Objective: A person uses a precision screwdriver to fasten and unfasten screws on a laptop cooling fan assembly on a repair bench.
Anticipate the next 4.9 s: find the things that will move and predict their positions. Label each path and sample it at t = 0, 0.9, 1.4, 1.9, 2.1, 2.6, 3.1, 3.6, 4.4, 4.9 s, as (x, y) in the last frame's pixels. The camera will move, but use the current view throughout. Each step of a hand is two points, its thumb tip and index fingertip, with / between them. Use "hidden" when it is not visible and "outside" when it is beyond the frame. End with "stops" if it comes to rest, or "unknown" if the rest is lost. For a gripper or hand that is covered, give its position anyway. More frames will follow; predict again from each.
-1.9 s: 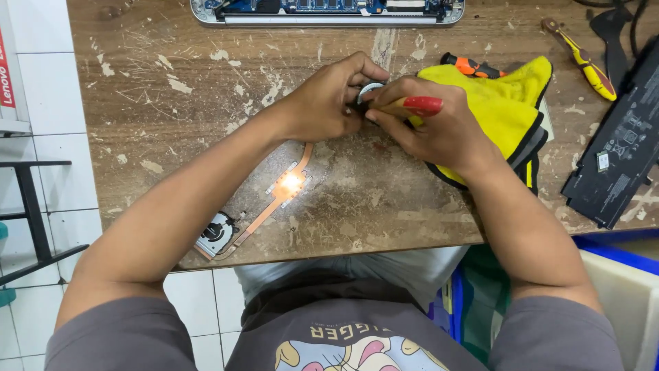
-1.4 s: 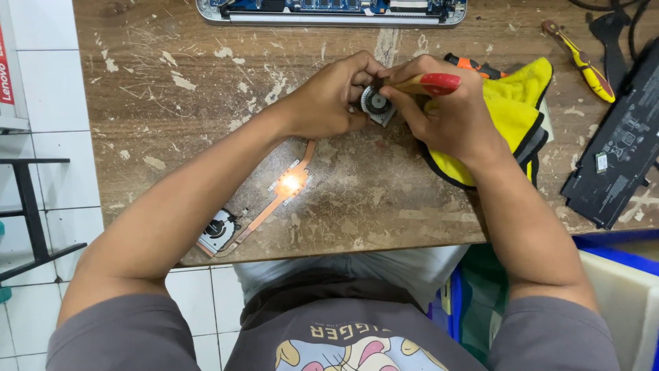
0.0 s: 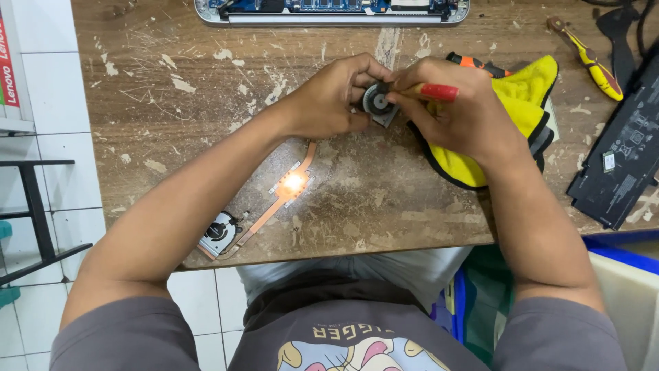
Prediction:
wooden paintbrush with red-tipped handle: (418, 93) (428, 92) (426, 93) (430, 97) (426, 102) (426, 110) (423, 112) (425, 95) (413, 85) (427, 88)
left hand: (372, 128)/(394, 86) (368, 126)/(390, 83) (370, 125)/(390, 83) (372, 124)/(391, 83) (373, 126)/(391, 81) (368, 125)/(389, 83) (368, 127)/(389, 85) (368, 127)/(393, 85) (370, 126)/(396, 80) (371, 128)/(397, 68)
right hand: (388, 97)/(403, 97) (397, 102)/(417, 102) (397, 99)/(418, 99) (394, 104)/(414, 105) (390, 109)/(407, 111) (388, 116)/(412, 117) (386, 119)/(413, 117) (393, 98)/(412, 101) (383, 94)/(399, 91) (389, 95)/(402, 94)

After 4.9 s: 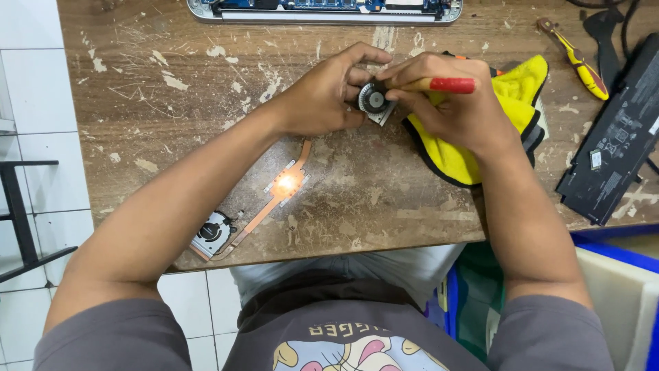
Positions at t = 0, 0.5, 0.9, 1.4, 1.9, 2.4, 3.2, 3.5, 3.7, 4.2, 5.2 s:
small laptop cooling fan: (376, 100) (377, 100) (373, 110) (375, 117) (371, 102) (374, 109) (379, 102) stops
wooden paintbrush with red-tipped handle: (424, 86) (427, 82) (412, 101) (414, 106) (414, 111) (412, 96) (435, 88) (434, 93) (430, 100) (424, 99) (470, 85)
right hand: (386, 92)/(399, 92) (392, 97)/(397, 90) (380, 114)/(378, 106) (386, 117)/(382, 116) (393, 125)/(390, 118) (383, 108)/(385, 99) (400, 105)/(414, 103) (400, 105)/(420, 105) (393, 121)/(410, 116) (394, 105)/(413, 107) (408, 87)/(433, 85)

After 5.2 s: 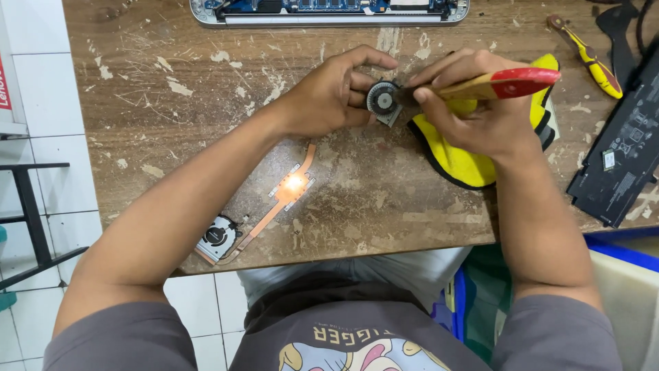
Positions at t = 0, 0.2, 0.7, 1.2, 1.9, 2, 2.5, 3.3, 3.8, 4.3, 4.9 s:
small laptop cooling fan: (384, 101) (380, 101) (384, 100) (382, 100) (381, 94) (381, 94) (380, 91) (374, 88) (380, 91) (380, 93) (380, 107)
wooden paintbrush with red-tipped handle: (476, 88) (433, 107) (454, 100) (441, 105) (453, 87) (451, 88) (434, 110) (414, 99) (469, 61) (442, 75) (417, 86)
left hand: (378, 125)/(397, 69) (373, 127)/(401, 75) (377, 119)/(400, 73) (373, 120)/(396, 77) (375, 117)/(392, 71) (376, 118)/(392, 71) (374, 112)/(392, 65) (371, 116)/(395, 65) (378, 109)/(395, 70) (380, 113)/(394, 77) (375, 125)/(386, 105)
right hand: (412, 91)/(438, 88) (386, 115)/(404, 113) (410, 113)/(433, 113) (399, 117)/(423, 118) (408, 94)/(435, 100) (408, 95)/(433, 102) (393, 116)/(418, 121) (368, 102)/(392, 106) (419, 48)/(435, 59) (392, 82)/(418, 79) (376, 106)/(388, 95)

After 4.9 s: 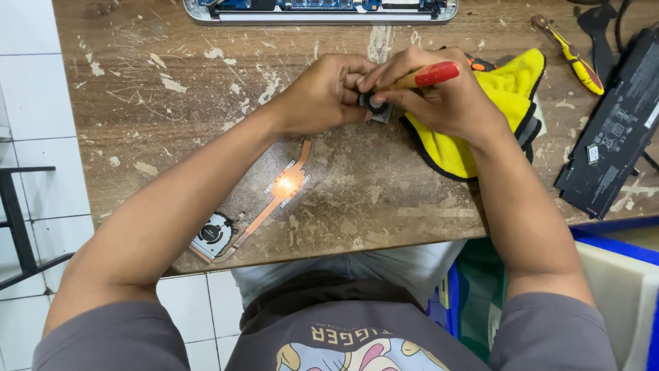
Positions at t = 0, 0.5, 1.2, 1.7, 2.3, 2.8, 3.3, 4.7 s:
small laptop cooling fan: (375, 102) (376, 102) (376, 89) (374, 89) (374, 88) (372, 86) (373, 84) (375, 102)
wooden paintbrush with red-tipped handle: (411, 80) (411, 80) (435, 69) (447, 66) (450, 63) (433, 90) (416, 104) (499, 41)
left hand: (370, 120)/(381, 100) (372, 120)/(385, 99) (372, 110)/(383, 73) (371, 108)/(380, 71) (371, 108)/(378, 68) (371, 106)/(377, 65) (357, 98)/(381, 60) (381, 87)/(385, 76)
right hand: (371, 100)/(383, 89) (375, 95)/(384, 92) (393, 85)/(411, 85) (397, 76)/(420, 74) (400, 59)/(425, 67) (386, 101)/(411, 106) (368, 119)/(394, 116) (440, 37)/(460, 41)

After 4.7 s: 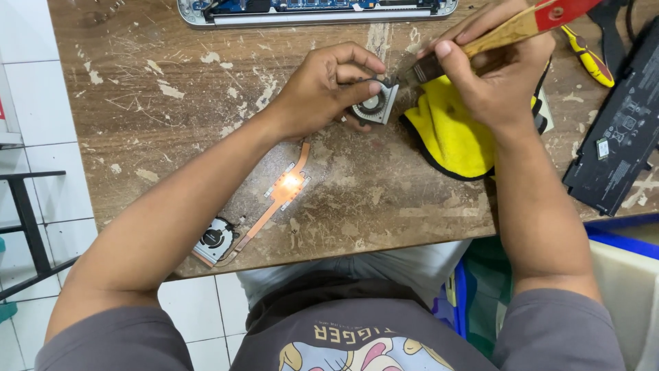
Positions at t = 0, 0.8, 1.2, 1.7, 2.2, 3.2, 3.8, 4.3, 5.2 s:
small laptop cooling fan: (374, 102) (379, 110) (375, 101) (373, 99) (370, 81) (374, 94) (374, 97) (363, 83) (381, 77)
wooden paintbrush with red-tipped handle: (498, 37) (495, 39) (496, 41) (475, 48) (456, 63) (447, 80) (456, 69) (457, 87) (464, 66)
left hand: (379, 87)/(383, 75) (375, 121)/(371, 118) (365, 113)/(376, 109) (380, 130)/(386, 88) (376, 97)/(374, 73) (372, 112)/(387, 72) (373, 113)/(388, 75) (369, 98)/(353, 70) (378, 109)/(389, 46)
right hand: (437, 35)/(459, 38) (429, 43)/(451, 47) (429, 46)/(451, 48) (413, 55)/(438, 53) (401, 70)/(427, 69) (392, 96)/(422, 97) (401, 63)/(429, 72) (400, 91)/(425, 95) (407, 62)/(433, 65)

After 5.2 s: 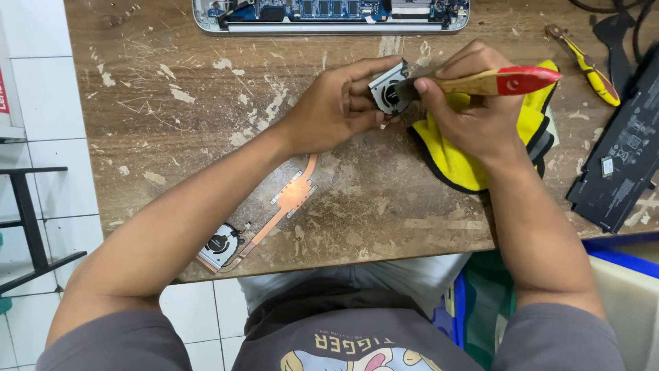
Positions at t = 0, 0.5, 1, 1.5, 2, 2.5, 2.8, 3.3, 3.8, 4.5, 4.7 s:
small laptop cooling fan: (391, 91) (391, 93) (385, 81) (381, 79) (387, 96) (382, 83) (388, 95) (391, 106) (388, 100) (380, 110) (381, 110)
wooden paintbrush with red-tipped handle: (475, 83) (480, 73) (460, 90) (482, 91) (473, 97) (453, 116) (485, 85) (504, 78) (513, 80) (441, 115) (437, 119)
left hand: (387, 122)/(400, 60) (382, 123)/(401, 66) (381, 95)/(394, 56) (380, 88)/(381, 72) (385, 104)/(394, 86) (380, 93)/(384, 58) (385, 102)/(395, 76) (387, 114)/(401, 93) (386, 108)/(397, 88) (391, 142)/(407, 94) (388, 134)/(406, 88)
right hand: (417, 77)/(443, 82) (421, 65)/(447, 67) (401, 86)/(426, 88) (424, 82)/(448, 88) (416, 81)/(443, 89) (398, 106)/(422, 115) (434, 67)/(460, 81) (449, 57)/(474, 70) (453, 62)/(474, 71) (386, 108)/(411, 109) (385, 110)/(406, 117)

